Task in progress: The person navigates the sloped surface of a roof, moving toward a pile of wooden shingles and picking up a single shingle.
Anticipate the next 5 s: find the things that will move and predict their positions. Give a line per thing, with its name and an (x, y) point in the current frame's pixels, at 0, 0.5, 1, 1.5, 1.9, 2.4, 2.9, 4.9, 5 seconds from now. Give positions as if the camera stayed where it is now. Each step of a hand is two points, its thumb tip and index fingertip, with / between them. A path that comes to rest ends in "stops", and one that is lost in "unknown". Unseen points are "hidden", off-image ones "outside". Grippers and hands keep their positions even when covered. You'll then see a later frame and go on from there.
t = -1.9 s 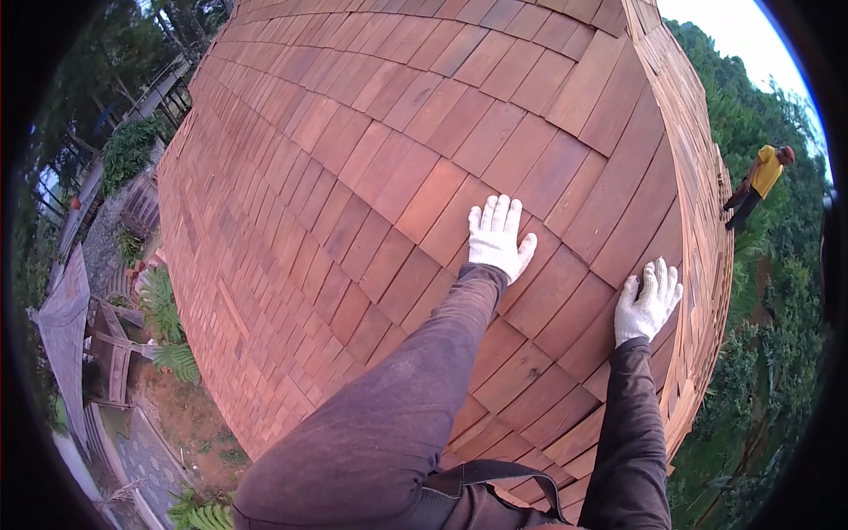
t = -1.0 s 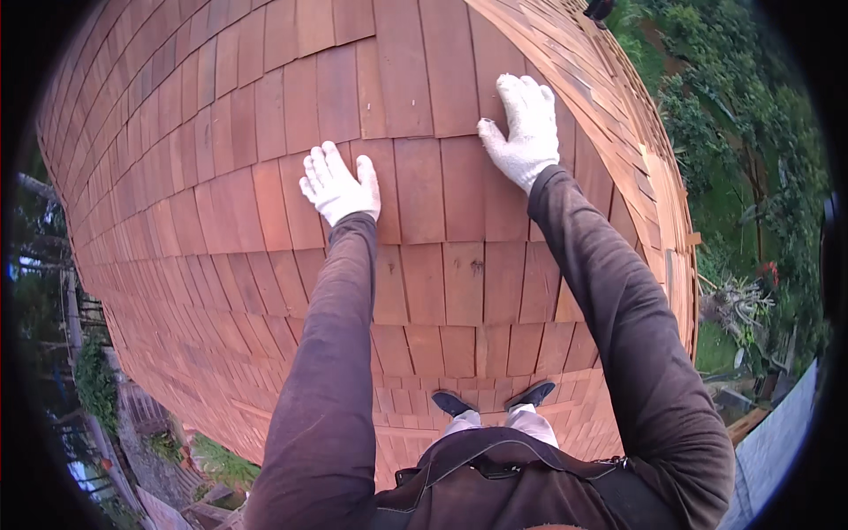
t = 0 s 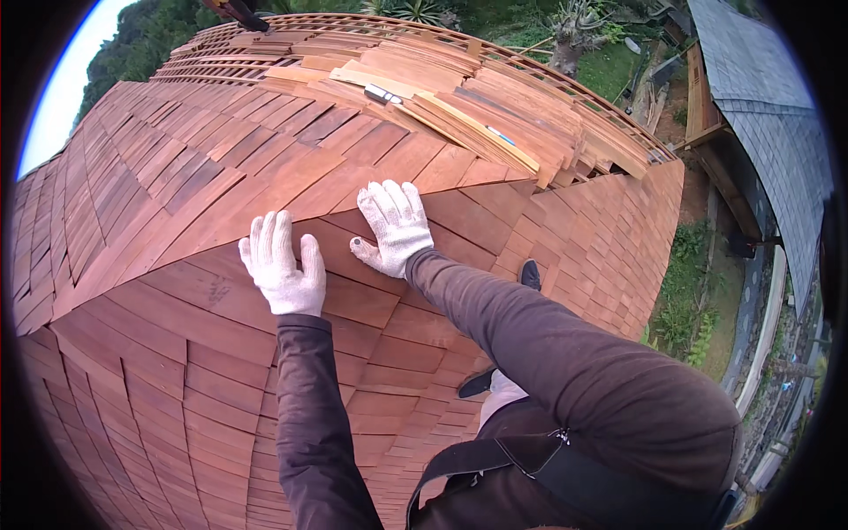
long tan wooden shingle: (481, 129) (481, 129) (481, 129) (481, 129) (487, 131) (485, 126) (490, 124) (270, 349) (265, 347)
left hand: (303, 239)/(281, 215) (341, 198)/(330, 193) (327, 207)/(317, 204) (307, 219)/(292, 219) (307, 222)/(293, 220) (312, 221)/(296, 219) (321, 217)/(306, 215) (232, 394)/(241, 424) (233, 393)/(241, 424)
right hand: (357, 242)/(365, 191) (371, 250)/(370, 201) (527, 169)/(531, 161) (520, 170)/(523, 157) (525, 169)/(522, 153) (525, 165)/(524, 155) (527, 165)/(527, 159) (379, 389)/(369, 373) (381, 390)/(371, 375)

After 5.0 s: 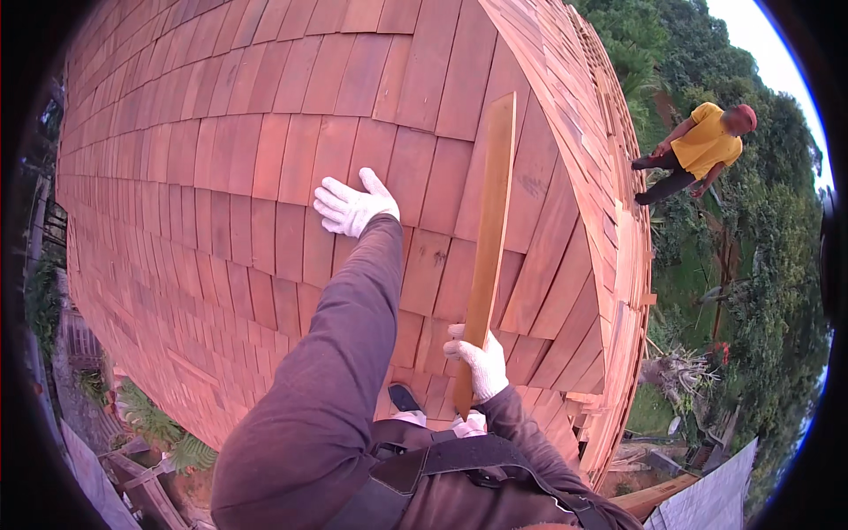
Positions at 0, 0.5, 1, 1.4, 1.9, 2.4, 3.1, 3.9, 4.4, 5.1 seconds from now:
long tan wooden shingle: (492, 236) (496, 227) (493, 234) (491, 230) (504, 211) (461, 202) (462, 212) (475, 213) (438, 208) (577, 278)
right hand: (459, 345)/(457, 328) (464, 335)/(464, 317) (473, 335)/(469, 320) (471, 342)/(487, 304) (483, 334)/(501, 289) (469, 319)/(479, 279) (480, 313)/(490, 273) (489, 314)/(499, 277) (460, 304)/(469, 265) (527, 397)/(534, 355)

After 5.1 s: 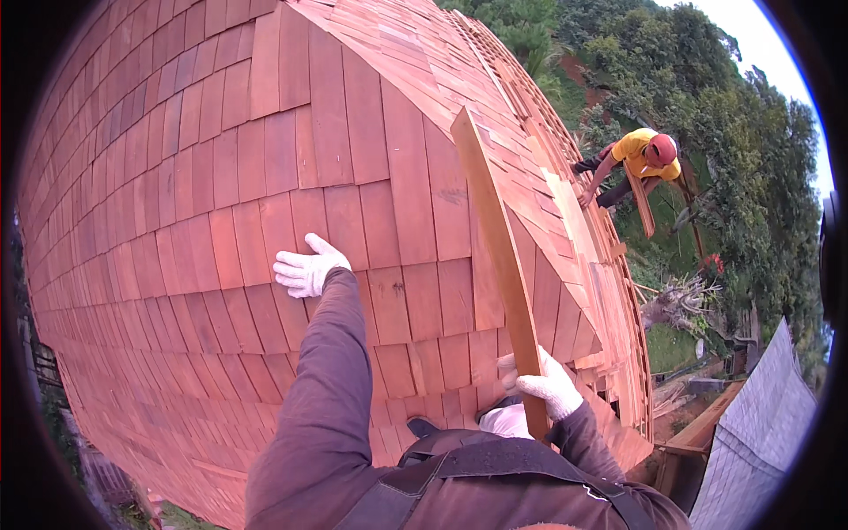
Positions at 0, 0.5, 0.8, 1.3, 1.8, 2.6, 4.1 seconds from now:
long tan wooden shingle: (506, 262) (549, 278) (547, 286) (552, 251) (527, 247) (555, 231) (544, 244)
left hand: (309, 236)/(277, 256) (323, 218)/(285, 225) (374, 189)/(342, 204) (371, 195)/(339, 209) (377, 193)/(344, 207) stops
right hand: (517, 380)/(512, 343) (552, 359)/(562, 333) (563, 335)/(559, 323) (575, 318)/(547, 319) (558, 367)/(559, 321) (571, 363)/(563, 336) (579, 367)/(568, 352)

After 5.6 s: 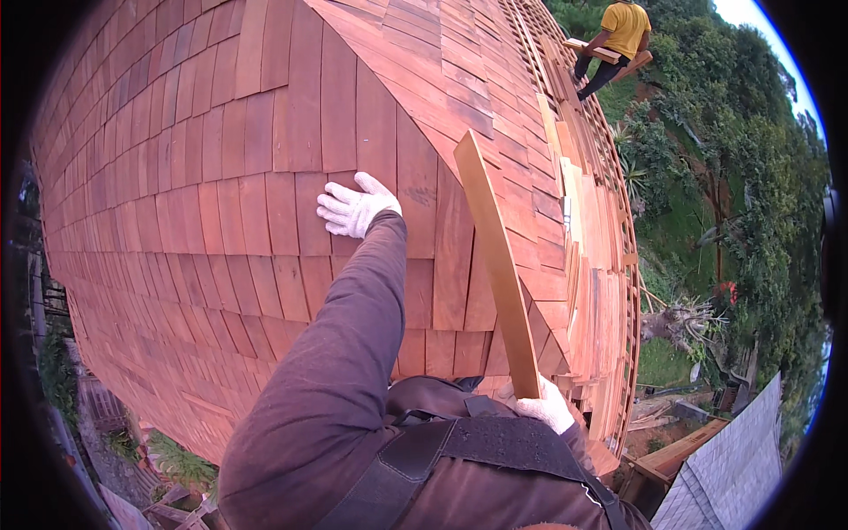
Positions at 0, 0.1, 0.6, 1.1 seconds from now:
long tan wooden shingle: (501, 262) (510, 245) (501, 262) (504, 156)
right hand: (514, 404)/(510, 382) (515, 406)/(508, 382) (512, 394)/(508, 377) (528, 235)/(535, 190)

